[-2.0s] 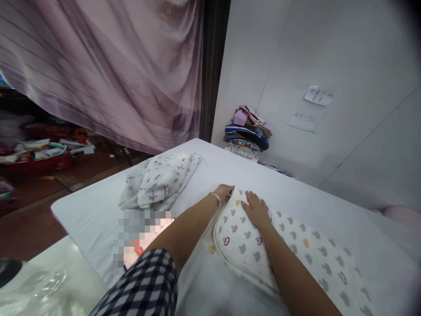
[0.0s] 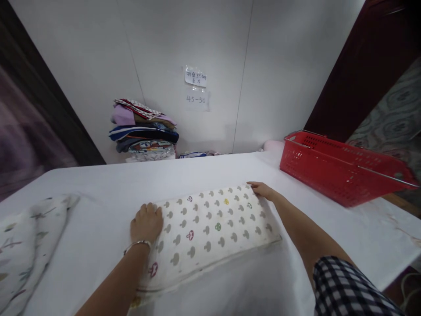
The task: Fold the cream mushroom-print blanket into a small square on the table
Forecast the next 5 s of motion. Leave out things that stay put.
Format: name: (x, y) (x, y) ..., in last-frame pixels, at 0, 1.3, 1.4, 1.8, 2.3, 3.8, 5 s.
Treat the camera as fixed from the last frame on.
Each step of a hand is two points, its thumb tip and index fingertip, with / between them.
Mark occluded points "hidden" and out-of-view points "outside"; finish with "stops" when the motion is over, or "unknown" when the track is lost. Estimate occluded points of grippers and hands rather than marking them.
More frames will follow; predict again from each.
cream mushroom-print blanket: (212, 229) (215, 226) (215, 228) (218, 227) (214, 229) (221, 238) (220, 237)
left hand: (159, 208)/(153, 207) (159, 209)/(154, 204) (160, 210)/(154, 205) (159, 210)/(155, 205) (159, 210)/(155, 205) (134, 300)/(132, 299) (162, 275)/(160, 256)
right hand: (252, 191)/(247, 184) (255, 186)/(252, 186) (255, 183)/(254, 187) (254, 192)/(257, 190) (223, 203)/(224, 189) (192, 290)/(184, 262) (177, 301)/(167, 274)

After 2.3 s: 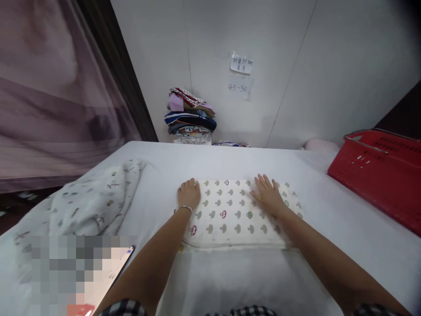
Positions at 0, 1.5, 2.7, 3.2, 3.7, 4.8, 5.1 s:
cream mushroom-print blanket: (241, 213) (251, 223) (250, 222) (239, 212) (239, 210) (230, 214) (230, 215)
left hand: (197, 184)/(195, 180) (179, 244)/(177, 243) (200, 234)/(199, 219) (196, 233)/(195, 217) unknown
right hand: (254, 193)/(257, 180) (221, 255)/(215, 231) (207, 258)/(201, 235) (300, 245)/(296, 229) (319, 234)/(313, 230) (306, 264)/(301, 262) (303, 261)/(301, 264)

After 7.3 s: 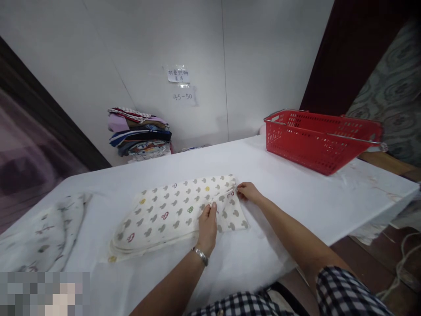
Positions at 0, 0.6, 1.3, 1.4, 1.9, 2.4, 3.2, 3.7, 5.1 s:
cream mushroom-print blanket: (182, 213) (183, 212) (185, 210) (185, 210) (189, 209) (190, 209) (190, 210) (184, 214) (178, 214)
left hand: (215, 204)/(217, 212) (234, 219)/(234, 212) (191, 205)/(186, 197) (191, 205)/(186, 197) (183, 201)/(181, 197) (141, 209)/(133, 209) (137, 212)/(129, 217) unknown
right hand: (238, 191)/(236, 191) (233, 182)/(231, 181) (236, 178)/(234, 179) (236, 177)/(234, 178) (239, 191)/(238, 190) (238, 200)/(240, 201) (232, 192)/(236, 183) (232, 187)/(235, 183) (240, 208)/(238, 198)

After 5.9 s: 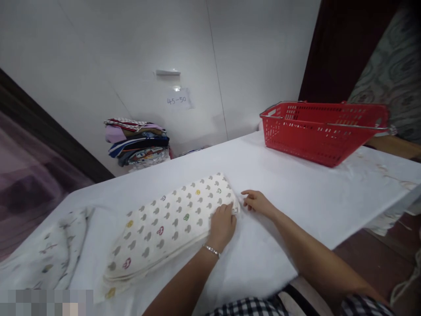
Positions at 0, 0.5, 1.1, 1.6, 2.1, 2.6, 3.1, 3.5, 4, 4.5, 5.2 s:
left hand: (231, 215)/(232, 207) (221, 210)/(221, 216) (234, 220)/(236, 209) (237, 221)/(237, 209) (231, 188)/(226, 195) (223, 191)/(223, 194) (224, 190)/(224, 194) (223, 191)/(224, 195) (223, 190)/(225, 195) (223, 190)/(223, 186) (191, 199)/(189, 192)
right hand: (244, 201)/(240, 195) (231, 189)/(230, 189) (228, 188)/(227, 189) (229, 185)/(227, 185) (227, 184)/(226, 185) (226, 187)/(225, 185) (224, 186)/(226, 186) (227, 185)/(227, 182) stops

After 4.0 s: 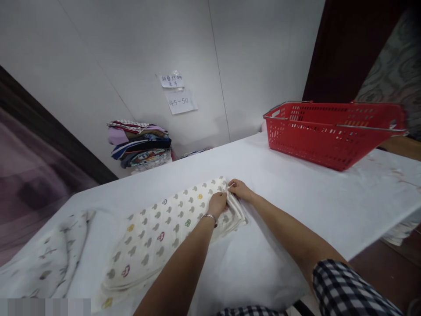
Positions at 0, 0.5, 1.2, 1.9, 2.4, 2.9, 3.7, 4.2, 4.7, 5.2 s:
cream mushroom-print blanket: (175, 230) (175, 229) (180, 225) (180, 227) (183, 224) (191, 223) (205, 221) stops
left hand: (226, 194)/(227, 200) (226, 194)/(225, 191) (192, 203)/(190, 196) (174, 227)/(168, 217) (170, 241)/(167, 229) (159, 253)/(155, 241) (126, 230)/(129, 230) (138, 212)/(135, 222) (137, 215)/(135, 219) (139, 214)/(133, 217)
right hand: (228, 190)/(229, 186) (231, 190)/(231, 186) (231, 190)/(232, 186) (229, 195)/(231, 188) (233, 203)/(236, 191) (241, 207)/(242, 193) (242, 195)/(248, 186) (225, 173)/(231, 172) (227, 173)/(231, 169) (225, 175)/(229, 169)

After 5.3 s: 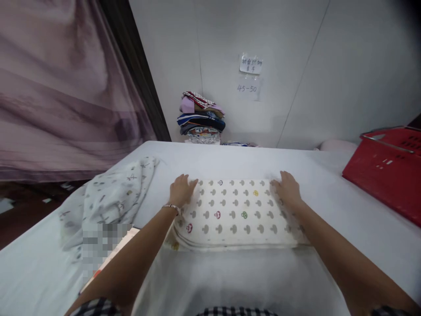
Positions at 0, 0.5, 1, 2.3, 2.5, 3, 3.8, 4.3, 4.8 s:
cream mushroom-print blanket: (238, 212) (241, 211) (242, 207) (247, 211) (247, 212) (249, 213) (247, 212) (243, 208) (242, 207)
left hand: (196, 183)/(189, 178) (197, 204)/(196, 195) (172, 234)/(172, 228) (172, 241)/(170, 244) (171, 242)/(170, 246) (168, 248)/(172, 247) (174, 237)/(173, 236) (179, 237)/(181, 231) (210, 249)/(212, 241)
right hand: (275, 182)/(278, 173) (272, 200)/(274, 191) (263, 222)/(262, 210) (186, 251)/(185, 240) (189, 244)/(186, 237) (189, 243)/(187, 238) (183, 253)/(182, 243) (249, 242)/(245, 238) (244, 247)/(240, 242)

